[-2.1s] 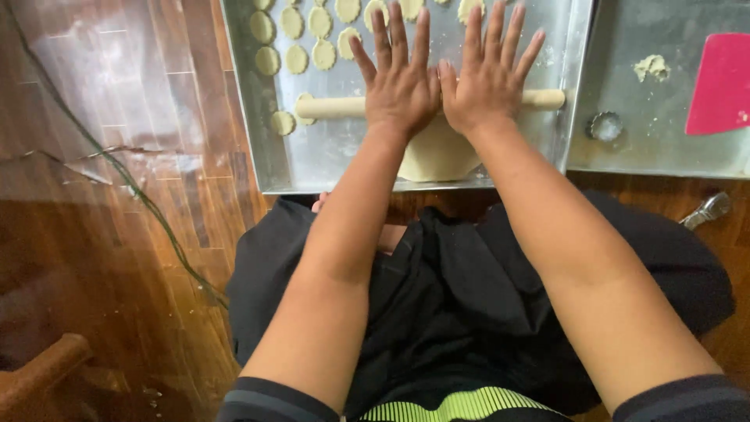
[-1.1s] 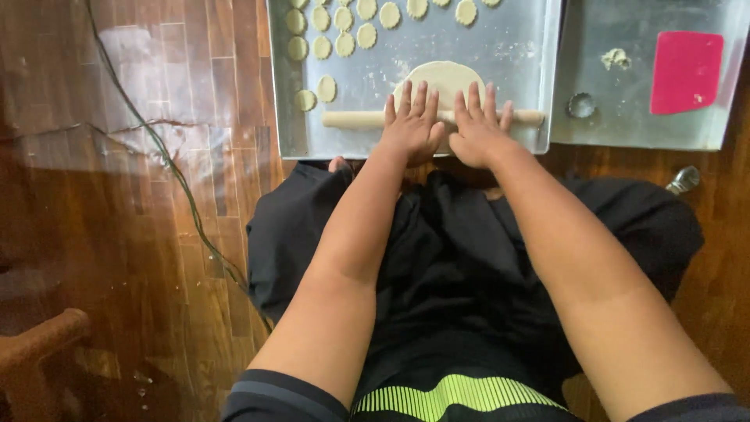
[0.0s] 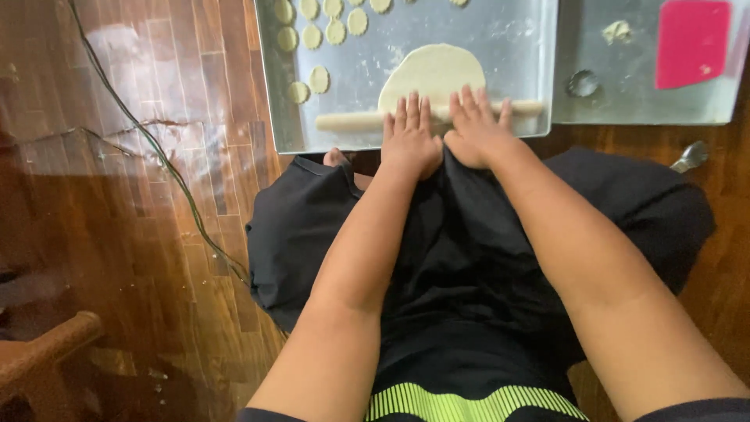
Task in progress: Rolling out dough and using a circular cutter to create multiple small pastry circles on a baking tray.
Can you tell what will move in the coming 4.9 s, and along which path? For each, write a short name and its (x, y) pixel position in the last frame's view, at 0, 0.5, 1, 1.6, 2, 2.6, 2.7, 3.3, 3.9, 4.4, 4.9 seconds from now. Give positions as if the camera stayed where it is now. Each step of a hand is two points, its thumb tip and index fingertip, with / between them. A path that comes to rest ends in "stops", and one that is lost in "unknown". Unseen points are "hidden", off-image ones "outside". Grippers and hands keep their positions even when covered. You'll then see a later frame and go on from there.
wooden rolling pin: (430, 115) (421, 88) (421, 75) (429, 114) (428, 148) (429, 120) (425, 114) (421, 78) (427, 104) (433, 145) (431, 121)
left hand: (434, 138)/(420, 101) (432, 70)/(418, 36) (421, 36)/outside (425, 125)/(415, 86) (428, 178)/(419, 141) (435, 119)/(417, 85) (435, 105)/(417, 73) (420, 38)/outside (432, 88)/(412, 56) (438, 169)/(422, 139) (441, 120)/(424, 88)
right hand: (452, 133)/(456, 97) (436, 66)/(450, 21) unknown

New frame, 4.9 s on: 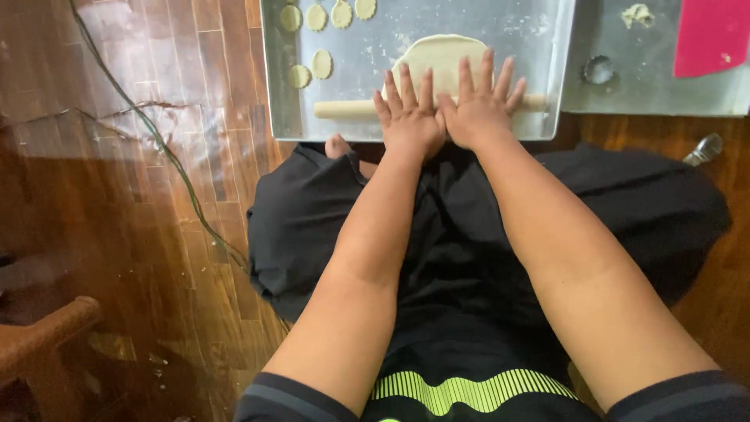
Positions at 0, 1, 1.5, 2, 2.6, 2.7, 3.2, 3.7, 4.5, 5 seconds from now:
wooden rolling pin: (431, 107) (424, 42) (434, 66) (426, 135) (425, 129) (424, 132) (419, 118) (419, 118) (413, 102) (408, 90)
left hand: (441, 106)/(424, 71) (414, 16)/outside (384, 69)/(390, 61) (383, 131)/(383, 124) (422, 110)/(400, 72) (425, 106)/(400, 67) (419, 89)/(392, 40) (305, 40)/(294, 19) (452, 203)/(437, 173) (446, 190)/(443, 154)

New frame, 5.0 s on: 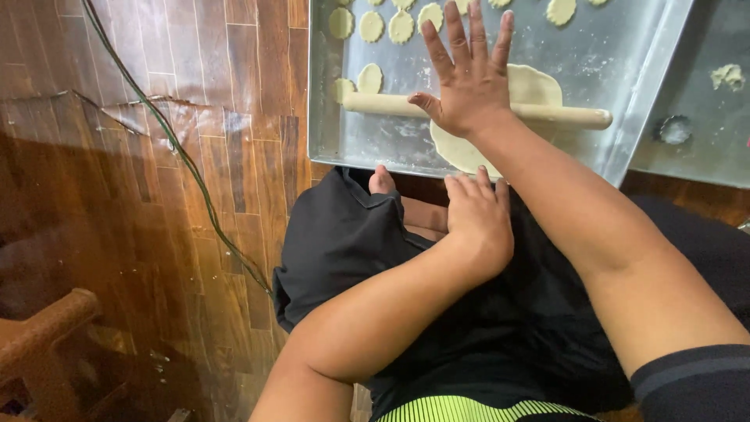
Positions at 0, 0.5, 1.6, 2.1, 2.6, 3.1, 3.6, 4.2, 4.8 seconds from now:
wooden rolling pin: (477, 110) (477, 93) (468, 135) (479, 99) (473, 146) (479, 81) (487, 73) (470, 162) (469, 163)
left hand: (499, 225)/(496, 181) (506, 238)/(508, 193) (505, 245)/(498, 207) (506, 243)/(501, 195) (507, 263)/(490, 231) (526, 267)/(527, 207) (516, 262)/(521, 209) (514, 314)/(504, 265) (520, 309)/(516, 259)
right hand: (406, 96)/(428, 23) (406, 62)/outside (404, 155)/(433, 96) (421, 61)/outside (443, 150)/(480, 93) (472, 27)/outside (454, 80)/(490, 0) (447, 191)/(475, 142) (462, 207)/(484, 158)

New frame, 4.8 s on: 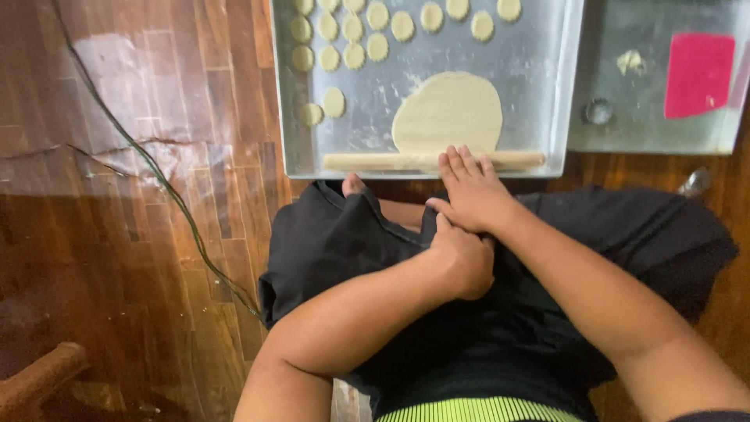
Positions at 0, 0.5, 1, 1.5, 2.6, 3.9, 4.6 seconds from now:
wooden rolling pin: (434, 162) (432, 107) (427, 141) (431, 126) (427, 159) (433, 137) (433, 157)
left hand: (492, 275)/(484, 235) (489, 271)/(489, 222) (480, 263)/(478, 227) (484, 256)/(485, 222) (482, 272)/(473, 254) (487, 287)/(493, 239) (480, 274)/(471, 237)
right hand: (433, 200)/(446, 157) (412, 70)/(449, 23) (406, 155)/(427, 109) (406, 125)/(432, 81) (404, 187)/(428, 149) (404, 139)/(426, 101) (409, 175)/(430, 135)

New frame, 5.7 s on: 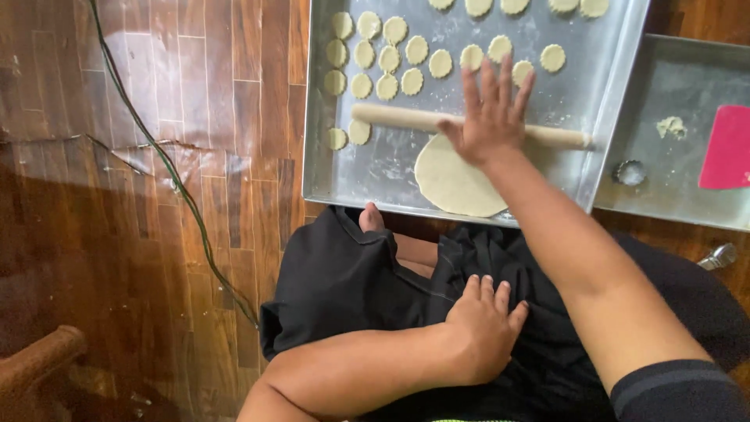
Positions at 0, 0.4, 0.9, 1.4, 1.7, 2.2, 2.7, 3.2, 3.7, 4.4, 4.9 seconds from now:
wooden rolling pin: (471, 127) (475, 138) (467, 192) (460, 203) (459, 172) (461, 158) (460, 146) (466, 142) (456, 198) (467, 139) (467, 132)
left hand: (506, 352)/(519, 301) (505, 339)/(519, 291) (518, 356)/(507, 320) (498, 348)/(504, 313) (500, 352)/(520, 308) (509, 341)/(522, 298) (504, 333)/(519, 294) (507, 337)/(525, 298) (507, 374)/(507, 338) (512, 344)/(531, 306) (507, 333)/(523, 297)
right hand: (439, 121)/(472, 64) (431, 150)/(462, 97) (439, 231)/(456, 186) (394, 190)/(421, 143) (396, 137)/(426, 85) (394, 142)/(422, 91) (400, 105)/(428, 59) (413, 88)/(445, 48) (432, 192)/(468, 157) (422, 116)/(458, 70) (421, 104)/(455, 63)

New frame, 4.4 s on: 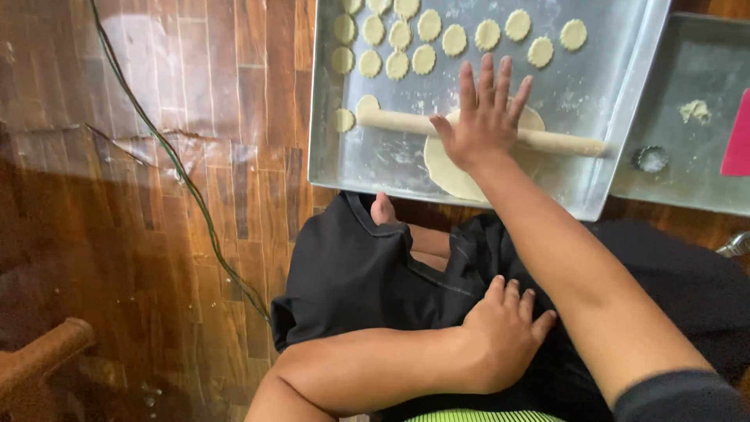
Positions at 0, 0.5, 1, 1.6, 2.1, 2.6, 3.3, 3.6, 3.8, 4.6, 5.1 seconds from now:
wooden rolling pin: (482, 132) (481, 125) (463, 197) (459, 192) (472, 201) (485, 207) (476, 188) (477, 173) (477, 169) (479, 151) (480, 143)
left hand: (528, 345)/(547, 306) (522, 334)/(539, 296) (514, 353)/(525, 306) (474, 244)/(465, 220) (439, 194)/(423, 178) (461, 227)/(438, 193) (487, 236)/(472, 183) (478, 214)/(475, 179) (475, 206)/(475, 174) (483, 176)/(482, 146) (481, 179)/(484, 142)
right hand: (434, 109)/(472, 59) (434, 96)/(469, 53) (453, 191)/(469, 158) (521, 197)/(521, 178) (547, 209)/(535, 200) (528, 228)/(534, 216) (484, 238)/(502, 187) (492, 215)/(497, 176) (492, 207)/(494, 173) (491, 206)/(490, 156) (495, 190)/(494, 148)

